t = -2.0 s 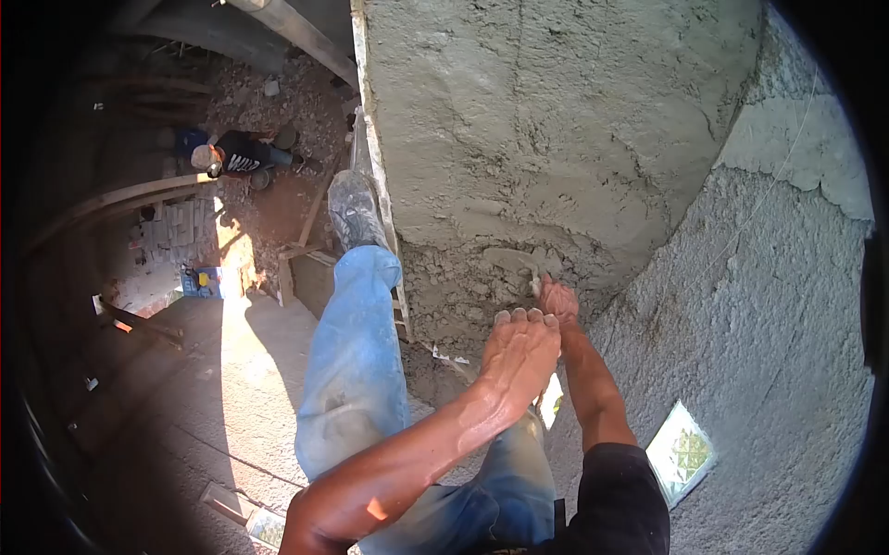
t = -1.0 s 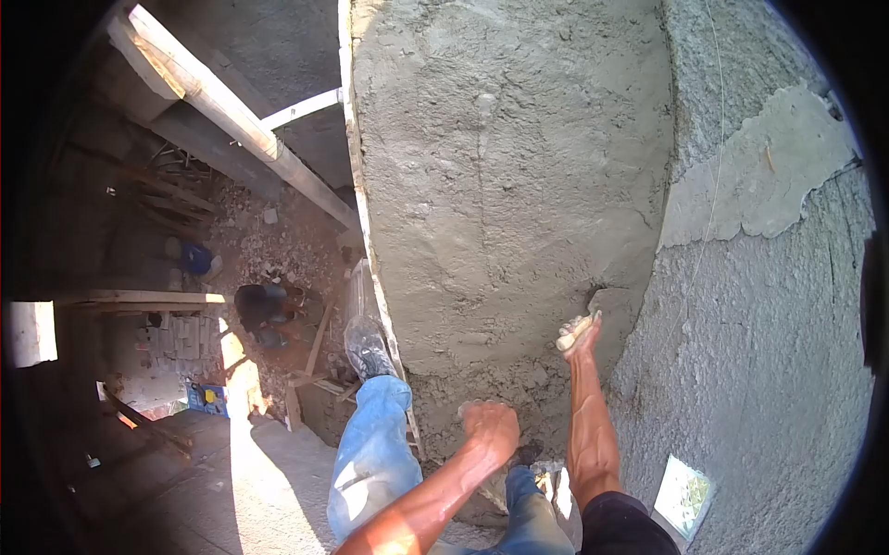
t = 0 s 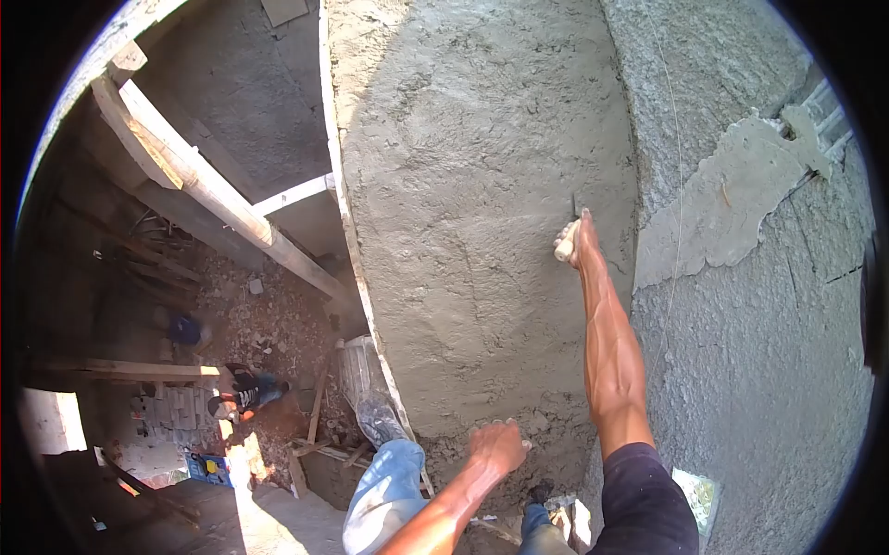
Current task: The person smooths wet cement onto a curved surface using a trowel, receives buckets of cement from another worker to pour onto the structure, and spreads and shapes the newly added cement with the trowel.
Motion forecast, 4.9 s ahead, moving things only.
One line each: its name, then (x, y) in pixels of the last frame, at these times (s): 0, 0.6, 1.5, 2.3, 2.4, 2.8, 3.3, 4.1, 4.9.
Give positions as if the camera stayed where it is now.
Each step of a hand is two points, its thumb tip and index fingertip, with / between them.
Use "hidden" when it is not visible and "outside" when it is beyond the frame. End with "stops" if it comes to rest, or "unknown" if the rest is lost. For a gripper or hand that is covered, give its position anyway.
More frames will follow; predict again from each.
metal trowel with wooden handle: (572, 225) (524, 172) (409, 335) (484, 193) (476, 236) (449, 240) (526, 177) (454, 210) (584, 286)
left hand: (524, 446)/(506, 436) (528, 436)/(509, 423) (512, 435)/(510, 435) (512, 421)/(511, 425) (504, 423)/(501, 427) (509, 417)/(503, 423) (503, 419)/(497, 403) (523, 421)/(513, 409) (523, 423)/(511, 412)
right hand: (585, 209)/(570, 224) (532, 185)/(541, 203) (426, 359)/(441, 358) (507, 224)/(525, 222) (497, 272)/(513, 266) (474, 266)/(488, 259) (542, 197)/(561, 204) (480, 226)/(496, 219) (581, 310)/(585, 322)

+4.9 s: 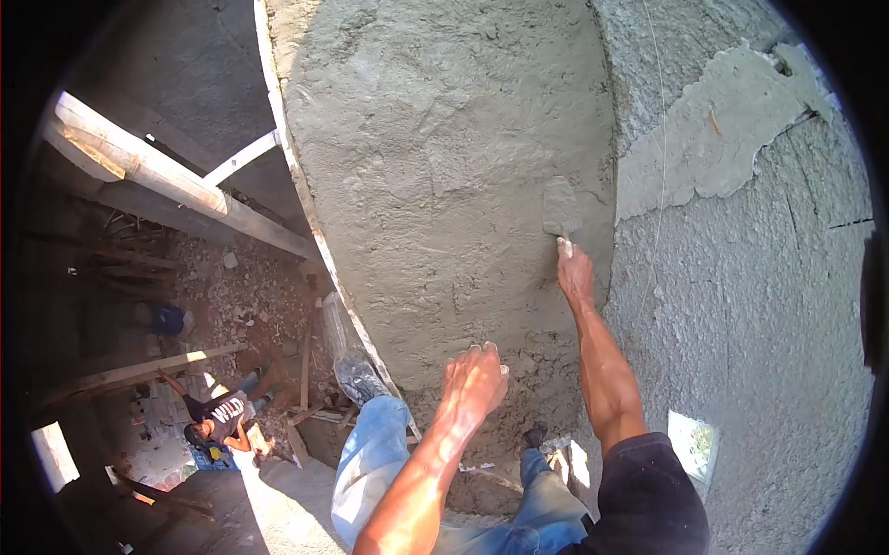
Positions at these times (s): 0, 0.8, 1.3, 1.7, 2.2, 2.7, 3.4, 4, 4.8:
metal trowel with wooden handle: (561, 218) (495, 115) (589, 303) (602, 256) (560, 254) (549, 198) (595, 150) (569, 251) (576, 308)
left hand: (505, 371)/(490, 360) (508, 377)/(493, 364) (513, 393)/(495, 374) (519, 395)/(504, 381) (500, 395)/(481, 379) (518, 389)/(500, 375) (513, 382)/(496, 371) (531, 391)/(513, 374) (526, 397)/(510, 386)
right hand: (560, 244)/(566, 257) (497, 137)/(506, 160) (584, 309)/(576, 328) (603, 262)/(595, 284) (563, 248)/(549, 265) (544, 208)/(534, 229) (593, 164)/(593, 184) (571, 275)/(571, 288) (572, 322)/(563, 337)

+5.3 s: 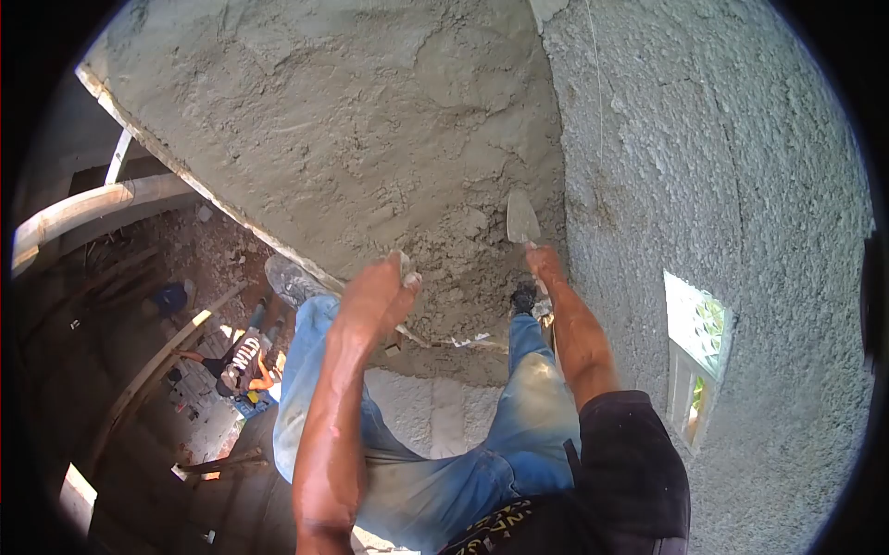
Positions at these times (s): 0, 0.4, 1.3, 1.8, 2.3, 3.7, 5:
metal trowel with wooden handle: (524, 226) (588, 255) (593, 284) (601, 312) (564, 339) (597, 429) (517, 383)
left hand: (413, 279)/(394, 262) (359, 304)/(343, 287) unknown
right hand: (526, 242)/(534, 253) (599, 291)/(610, 290) (611, 313)/(619, 300) (619, 337)/(628, 317) (587, 354)/(602, 351) (588, 438)/(589, 432) (540, 393)/(542, 381)

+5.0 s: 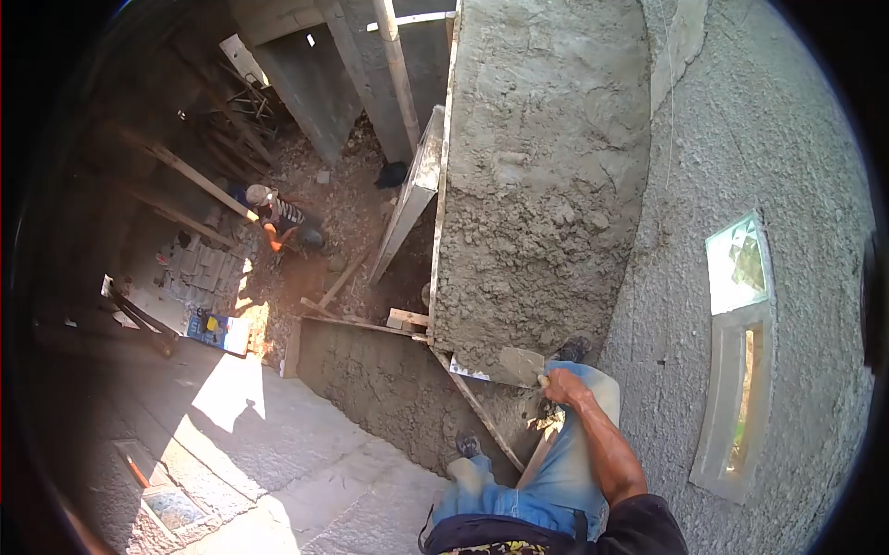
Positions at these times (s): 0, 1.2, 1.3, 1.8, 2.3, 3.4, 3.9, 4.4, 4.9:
metal trowel with wooden handle: (525, 368) (526, 271) (533, 290) (549, 316) (477, 383) (540, 400) (493, 399) (496, 395) (488, 394)
left hand: (149, 369)/(113, 341) (487, 476)/(463, 468) (494, 481)/(465, 467) (474, 476)/(448, 469) (470, 462)/(452, 464) (469, 465)/(456, 471) (408, 416)/(398, 419) (384, 361)/(373, 364) (391, 357)/(377, 360)
right hand: (543, 394)/(551, 385) (529, 290)/(539, 292) (538, 296)/(547, 295) (534, 332)/(543, 338) (473, 389)/(483, 386) (532, 408)/(535, 400) (463, 393)/(470, 384) (469, 391)/(477, 382) (469, 389)/(478, 381)

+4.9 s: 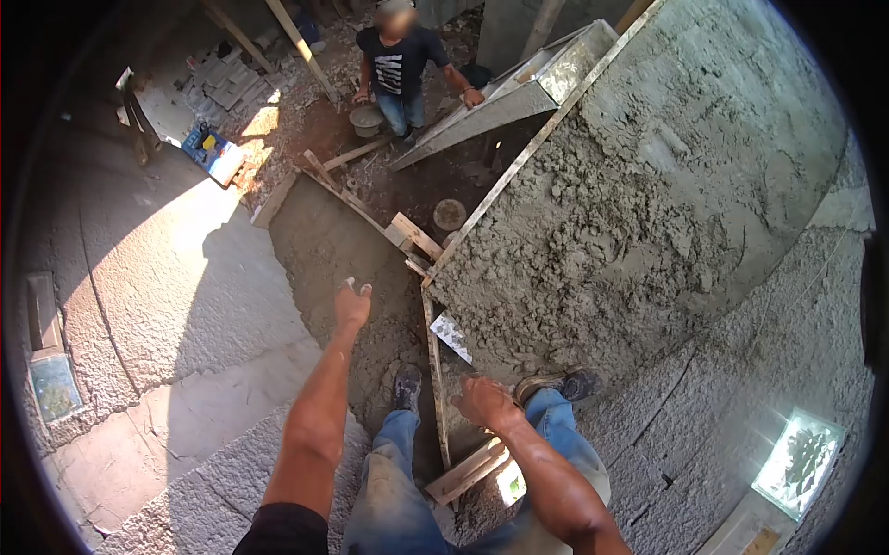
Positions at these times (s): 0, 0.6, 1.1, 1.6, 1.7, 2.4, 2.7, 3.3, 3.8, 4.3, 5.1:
metal trowel with wooden handle: (463, 386) (450, 383) (453, 376) (481, 383) (493, 375) (492, 403) (482, 410) stops
gray plastic bucket: (367, 121) (367, 121) (367, 121) (367, 121) (367, 121) (392, 261) (434, 424) (621, 333) (629, 318) (493, 387) (627, 253)
left hand: (368, 285)/(348, 278) (380, 268)/(362, 261) (386, 277)/(364, 268) (340, 152)/(302, 159) (321, 114)/(285, 132) (345, 227)/(347, 255) (434, 412)/(420, 435) (640, 291)/(624, 275) (616, 295)/(576, 290) (492, 409)/(471, 400) (571, 270)/(556, 287)
right hand: (453, 397)/(469, 387) (454, 398)/(468, 387) (456, 396)/(469, 384) (479, 400)/(493, 388) (490, 408)/(503, 396) (536, 382)/(535, 381) (472, 438)/(448, 437) (654, 370)/(638, 350) (697, 337)/(672, 326) (546, 397)/(520, 384) (682, 219)/(692, 218)

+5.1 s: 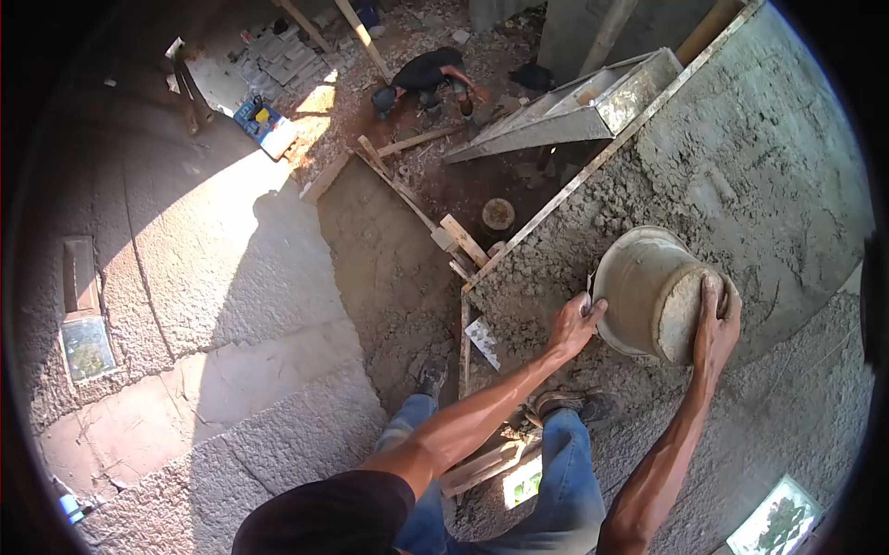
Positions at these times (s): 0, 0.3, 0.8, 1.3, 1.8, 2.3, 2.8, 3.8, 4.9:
gray plastic bucket: (658, 297) (485, 343) (252, 147) hidden hidden hidden hidden hidden hidden
green plastic bucket: hidden hidden (407, 125) (407, 125) (407, 125) (407, 125) (406, 128) (405, 134) (579, 429)
left hand: (603, 306)/(587, 319) (476, 332)/(452, 327) (309, 208)/(292, 177) (386, 458)/(363, 433) (388, 458)/(371, 435) (390, 458)/(372, 434) (384, 411)/(373, 402) (367, 84)/(392, 91) (629, 473)/(599, 454)
right hand: (713, 281)/(724, 278) (634, 414)/(636, 401) (566, 424)/(574, 421) (621, 488)/(630, 481) (576, 539)/(592, 530) (507, 533)/(512, 528) (464, 457)/(502, 446) (493, 457)/(506, 455) (608, 451)/(603, 428)

